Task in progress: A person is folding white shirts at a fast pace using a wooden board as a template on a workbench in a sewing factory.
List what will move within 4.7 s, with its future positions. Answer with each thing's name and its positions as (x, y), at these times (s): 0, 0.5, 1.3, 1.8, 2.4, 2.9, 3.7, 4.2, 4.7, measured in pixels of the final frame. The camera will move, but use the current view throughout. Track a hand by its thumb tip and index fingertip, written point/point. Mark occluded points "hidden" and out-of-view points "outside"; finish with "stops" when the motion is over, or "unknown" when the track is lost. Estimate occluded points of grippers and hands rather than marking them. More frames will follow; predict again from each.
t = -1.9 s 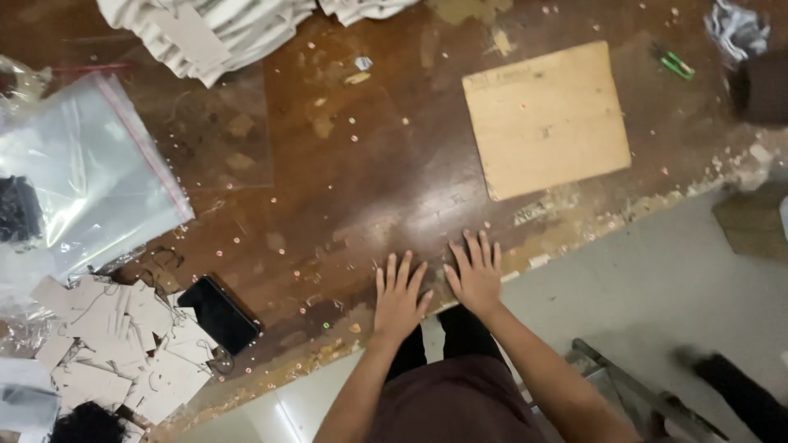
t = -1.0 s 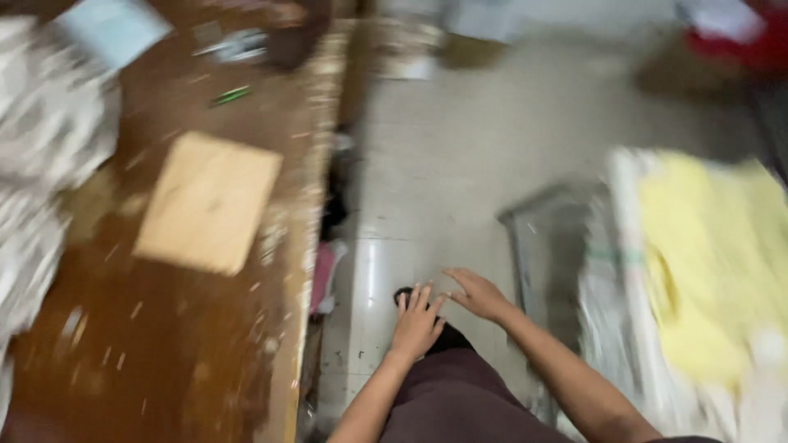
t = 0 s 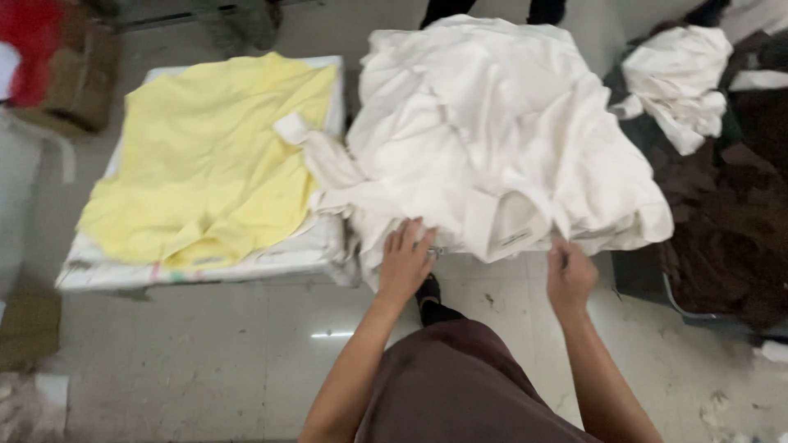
white collared shirt: (480, 154) (475, 140) (306, 356) outside outside outside outside stops
left hand: (432, 253)/(434, 230) (437, 226)/(448, 200) outside outside outside outside outside outside outside
right hand: (559, 245)/(558, 249) (574, 182)/(579, 171) (413, 359)/(413, 347) (194, 378)/(181, 384) outside outside outside outside outside

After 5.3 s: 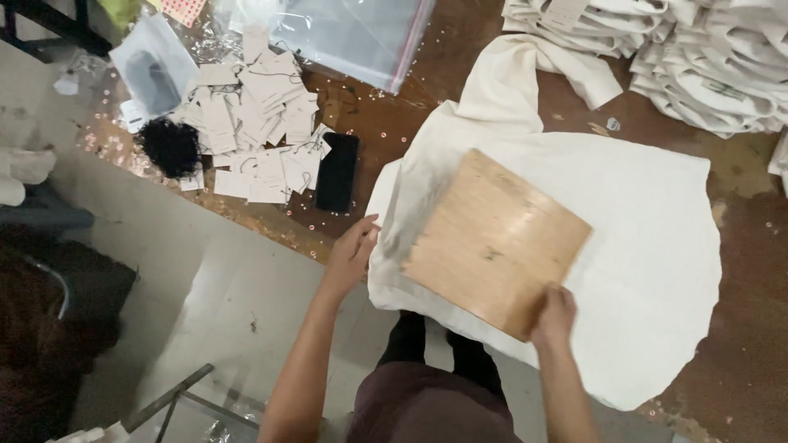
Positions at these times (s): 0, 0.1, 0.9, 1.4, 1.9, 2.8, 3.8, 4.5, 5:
square wooden board: (496, 244) (452, 225) (435, 186) stops
white collared shirt: (591, 258) (591, 258) (548, 259) (573, 252) (571, 227) (579, 223) (538, 240) (521, 248) (523, 249)
left hand: (376, 231)/(380, 216) (371, 239)/(365, 222) (406, 329)/(398, 311) (439, 222)/(428, 190) (369, 266)/(357, 256) (459, 204)/(452, 200) (442, 225)/(442, 193) (457, 224)/(464, 247) (441, 238)/(448, 213)
right hand: (550, 285)/(551, 284) (504, 263)/(507, 259) (578, 403)/(552, 368) (666, 375)/(673, 375) (538, 342)/(553, 332) (695, 299)/(685, 280) (563, 145)/(566, 97) (525, 229)/(529, 220) (482, 191)/(494, 167)

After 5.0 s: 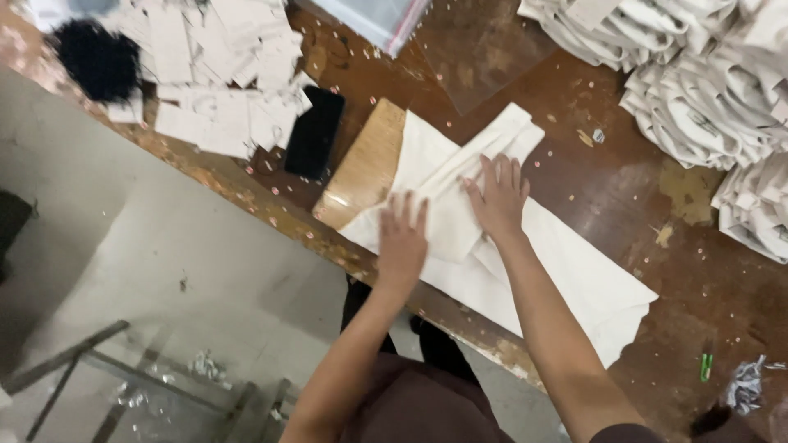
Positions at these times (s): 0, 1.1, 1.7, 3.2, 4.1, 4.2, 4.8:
square wooden board: (363, 166) (363, 166) (363, 166) (505, 272) (599, 229) stops
white collared shirt: (492, 246) (485, 240) (464, 225) (445, 236) (451, 202) (449, 196) (417, 175)
left hand: (418, 226)/(429, 200) (599, 373)/(601, 352) (569, 367)/(544, 336) (441, 332)/(423, 324) (427, 272)/(424, 281) (413, 253)/(408, 254) outside
right hand: (467, 182)/(482, 158) (633, 288)/(622, 280) (572, 297)/(560, 291) (550, 265)/(551, 260) (547, 257)/(571, 234) (474, 236)/(501, 195) (378, 164)/(400, 129)

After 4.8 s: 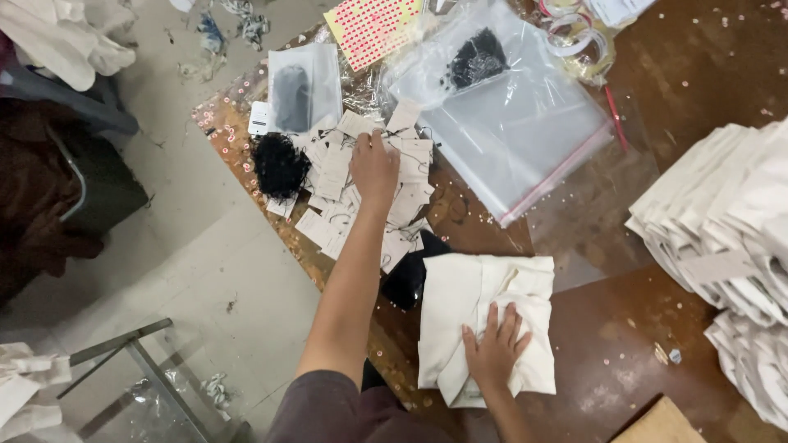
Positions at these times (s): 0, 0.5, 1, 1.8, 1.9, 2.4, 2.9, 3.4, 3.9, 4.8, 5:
white collared shirt: (486, 322) (483, 324) (483, 324) (480, 327) (482, 325) (497, 392) (502, 406) stops
beige hang tag with black string: hidden (394, 157) (417, 266) outside outside outside outside outside outside outside outside
left hand: (391, 151)/(377, 131) (404, 164)/(399, 142) (419, 284)/(421, 284) (491, 435)/(493, 418) (485, 425)/(492, 417) outside outside outside/(490, 427) outside outside outside
right hand: (466, 328)/(494, 305) (468, 331)/(493, 306) (477, 381)/(495, 350) outside outside outside outside outside outside outside outside

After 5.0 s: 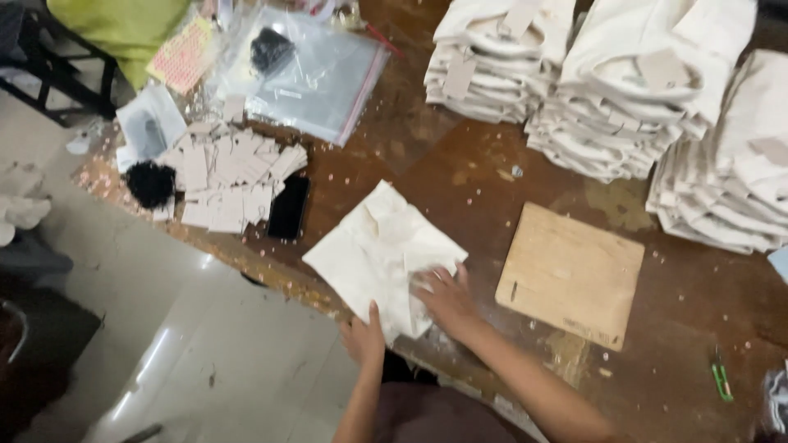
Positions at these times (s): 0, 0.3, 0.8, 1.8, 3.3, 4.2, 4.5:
white collared shirt: (385, 258) (387, 260) (512, 9) (486, 55) (486, 55) (486, 55) hidden
white collared shirt: hidden hidden hidden outside outside outside (538, 320)
beige hang tag with black string: (423, 311) (403, 275) (493, 8) hidden hidden hidden hidden
left hand: (370, 305)/(361, 318) (401, 291)/(372, 296) outside (357, 342)/(343, 323) outside (406, 404)/(417, 403) (351, 310)/(360, 311)
right hand: (433, 304)/(414, 292) (403, 230)/(428, 205) outside (382, 349)/(366, 322) outside outside (556, 188)/(557, 171)

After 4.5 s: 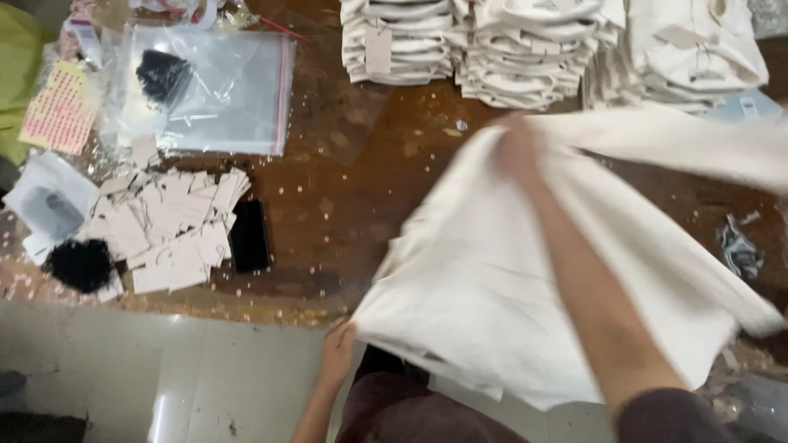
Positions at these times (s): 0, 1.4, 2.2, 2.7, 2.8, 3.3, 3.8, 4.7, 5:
square wooden board: hidden (604, 192) (349, 235) (337, 209) stops
white collared shirt: (529, 271) (455, 229) (455, 229) (455, 229) (455, 229) (459, 236) (461, 213) (458, 215) (452, 218)
left hand: (352, 326)/(361, 323) (497, 226)/(493, 200) (268, 267)/(262, 251) (256, 334)/(253, 324) (310, 339)/(290, 326) (312, 288)/(279, 258) (278, 308)/(257, 297) (329, 243)/(324, 223) (337, 177)/(328, 175)
right hand: (506, 139)/(501, 122) (613, 207)/(621, 216) (403, 259)/(409, 259) (525, 370)/(533, 381) (509, 365)/(504, 366) (543, 331)/(575, 336) (528, 310)/(549, 307) (549, 254)/(533, 240) (559, 199)/(559, 186)

